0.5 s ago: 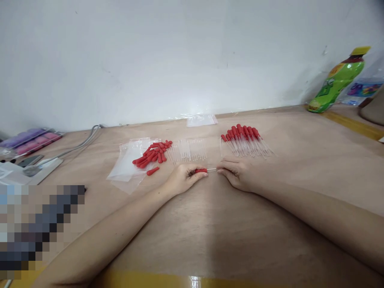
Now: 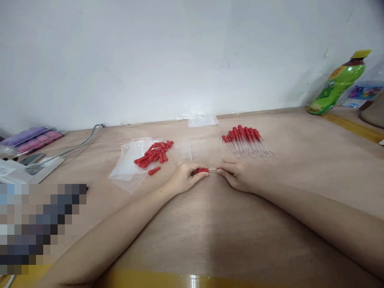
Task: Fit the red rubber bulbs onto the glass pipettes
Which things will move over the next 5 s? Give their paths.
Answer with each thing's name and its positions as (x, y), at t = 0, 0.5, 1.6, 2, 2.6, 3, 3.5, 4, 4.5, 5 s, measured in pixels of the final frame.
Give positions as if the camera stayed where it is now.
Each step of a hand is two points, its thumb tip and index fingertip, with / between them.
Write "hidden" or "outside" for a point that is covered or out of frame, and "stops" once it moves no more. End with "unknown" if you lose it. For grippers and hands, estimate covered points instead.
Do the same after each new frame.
red rubber bulb: (203, 170) (232, 120) hidden hidden hidden hidden hidden hidden hidden hidden
glass pipette: (215, 170) (240, 129) hidden hidden hidden hidden hidden hidden hidden hidden
red rubber bulb: (154, 170) (154, 170) (154, 170) (154, 170) (201, 160) (202, 158) (204, 166) (203, 165) stops
glass pipette: hidden hidden (217, 144) (227, 156) (221, 162) (216, 160) (218, 165) (218, 164) (217, 166) (215, 165)
left hand: (208, 174)/(209, 172) (206, 170)/(204, 158) (194, 168)/(196, 165) (160, 172)/(157, 167) (201, 163)/(203, 160) (204, 160)/(206, 159) (208, 168)/(210, 169) (208, 168)/(208, 166) (208, 170)/(210, 168) (207, 169)/(208, 164)
right hand: (220, 170)/(218, 174) (239, 133)/(243, 140) (218, 148)/(220, 148) (233, 157)/(234, 159) (228, 165)/(224, 164) (222, 163)/(218, 162) (224, 166)/(218, 167) (225, 164)/(221, 167) (219, 167)/(218, 170) (218, 167)/(218, 170)

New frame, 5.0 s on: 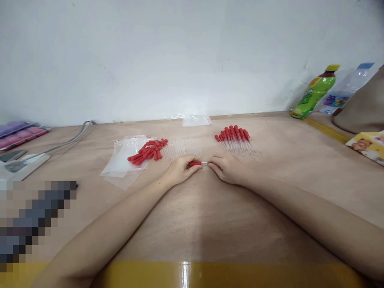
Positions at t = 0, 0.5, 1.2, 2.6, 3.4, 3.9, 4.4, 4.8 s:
red rubber bulb: (195, 163) (223, 134) hidden hidden hidden hidden hidden hidden
red rubber bulb: hidden hidden hidden hidden (173, 143) (193, 157) (193, 163) (193, 166)
glass pipette: hidden hidden (206, 146) (222, 154) (221, 153) (218, 152) (208, 162) (207, 166)
pile of red rubber bulbs: (149, 151) (149, 151) (149, 151) (169, 145) (166, 149) stops
stack of clear plastic bags: (124, 160) (124, 160) (124, 160) (144, 154) stops
left hand: (201, 166)/(201, 162) (195, 164)/(196, 165) (187, 155)/(184, 156) (179, 142)/(172, 137) (178, 146)/(179, 146) (191, 158)/(191, 157) (195, 167)/(195, 160) (197, 168)/(198, 168)
right hand: (211, 165)/(211, 168) (221, 138)/(225, 143) (205, 145)/(210, 148) (225, 156)/(227, 156) (226, 156)/(226, 157) (224, 156)/(219, 153) (215, 165)/(212, 166) (213, 167)/(210, 169)

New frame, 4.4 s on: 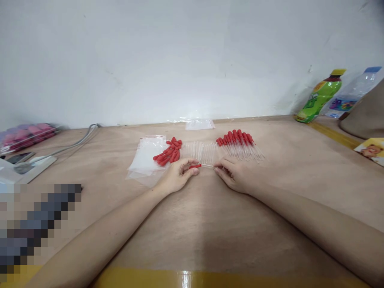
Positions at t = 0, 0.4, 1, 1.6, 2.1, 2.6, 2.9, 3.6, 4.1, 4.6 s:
red rubber bulb: (196, 166) (196, 170) (196, 172) (197, 174) (201, 164) (226, 138) (225, 139) hidden hidden hidden
glass pipette: hidden hidden hidden hidden hidden hidden hidden (218, 148) (216, 161) (216, 163)
left hand: (198, 171)/(198, 163) (200, 172)/(201, 172) (203, 175)/(202, 173) (203, 177)/(204, 174) (201, 172)/(200, 164) (200, 172)/(199, 169) (200, 172)/(200, 169) (200, 172)/(199, 171) (177, 137)/(180, 137) (180, 136)/(181, 136)
right hand: (218, 169)/(215, 170) (216, 171)/(213, 173) (216, 171)/(214, 174) (212, 172)/(216, 180) (217, 166)/(221, 173) (228, 142)/(230, 145) (224, 142)/(228, 147) (220, 150)/(222, 151) (222, 165)/(217, 162) (222, 167)/(218, 167)

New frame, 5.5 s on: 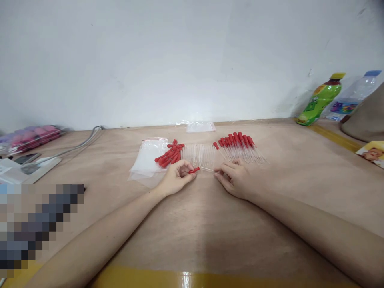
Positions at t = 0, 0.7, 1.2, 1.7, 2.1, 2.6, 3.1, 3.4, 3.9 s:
red rubber bulb: (194, 170) (195, 174) (195, 176) (196, 177) (197, 179) (217, 147) (223, 142) hidden hidden
glass pipette: (211, 170) (210, 175) (210, 176) (211, 176) (210, 179) (229, 161) hidden hidden hidden
glass pipette: hidden hidden hidden hidden hidden hidden hidden (215, 152) (225, 160)
left hand: (198, 175)/(192, 172) (200, 178)/(200, 176) (202, 180)/(202, 177) (204, 180)/(203, 178) (205, 182)/(205, 179) (202, 179)/(203, 172) (202, 179)/(202, 175) (202, 179)/(202, 174) (194, 168)/(192, 169)
right hand: (217, 174)/(215, 173) (215, 178)/(212, 179) (216, 176)/(215, 179) (215, 177)/(215, 180) (212, 177)/(218, 186) (226, 159)/(229, 167) (227, 145)/(231, 151) (218, 151)/(222, 156) (228, 164)/(229, 166)

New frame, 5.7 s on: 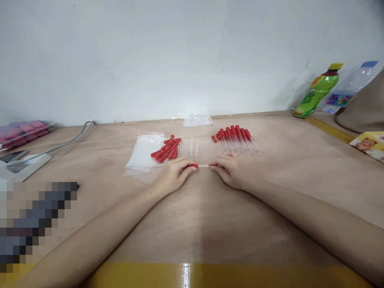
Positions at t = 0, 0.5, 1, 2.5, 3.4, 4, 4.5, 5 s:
red rubber bulb: (193, 166) (194, 168) (194, 167) (220, 130) hidden hidden hidden hidden
glass pipette: (208, 166) (208, 168) (210, 166) (231, 137) hidden hidden hidden hidden
red rubber bulb: hidden hidden hidden hidden hidden (172, 138) (177, 146) (183, 154)
glass pipette: hidden hidden hidden hidden hidden (212, 150) (219, 159) (219, 163)
left hand: (195, 167)/(198, 166) (198, 170)/(200, 169) (198, 171)/(199, 168) (198, 171)/(198, 165) (199, 171)/(199, 169) (199, 172)/(200, 169) (173, 135)/(171, 135) (178, 127)/(174, 129)
right hand: (213, 166)/(210, 168) (213, 167)/(209, 169) (216, 166)/(213, 170) (229, 137)/(228, 139) (218, 145)/(221, 145) (214, 148)/(217, 152) (223, 159)/(225, 163) (221, 163)/(226, 165)

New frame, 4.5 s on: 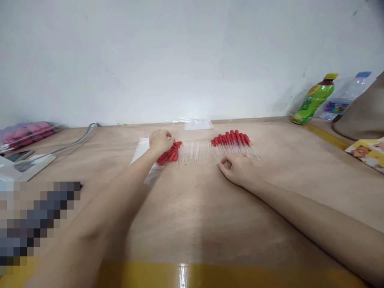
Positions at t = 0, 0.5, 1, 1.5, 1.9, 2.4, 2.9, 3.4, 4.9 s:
red rubber bulb: (178, 149) (184, 158) (189, 166) (196, 165) (195, 167) (197, 175) (195, 171) (197, 175) hidden
glass pipette: (218, 162) (219, 166) (217, 164) (212, 165) (209, 169) (211, 174) (211, 171) (210, 175) hidden
left hand: (175, 139)/(172, 139) (179, 131)/(175, 132) (189, 163)/(190, 159) (196, 171)/(190, 167) (199, 172)/(199, 168) (203, 178)/(204, 179) (201, 175)/(201, 173) (204, 179)/(206, 176) (199, 178)/(206, 171)
right hand: (222, 163)/(225, 166) (220, 167)/(226, 168) (223, 164)/(222, 166) (218, 167)/(214, 168) (215, 171)/(211, 173) (216, 174)/(212, 177) (217, 172)/(215, 174) (213, 174)/(212, 178) (215, 149)/(222, 153)

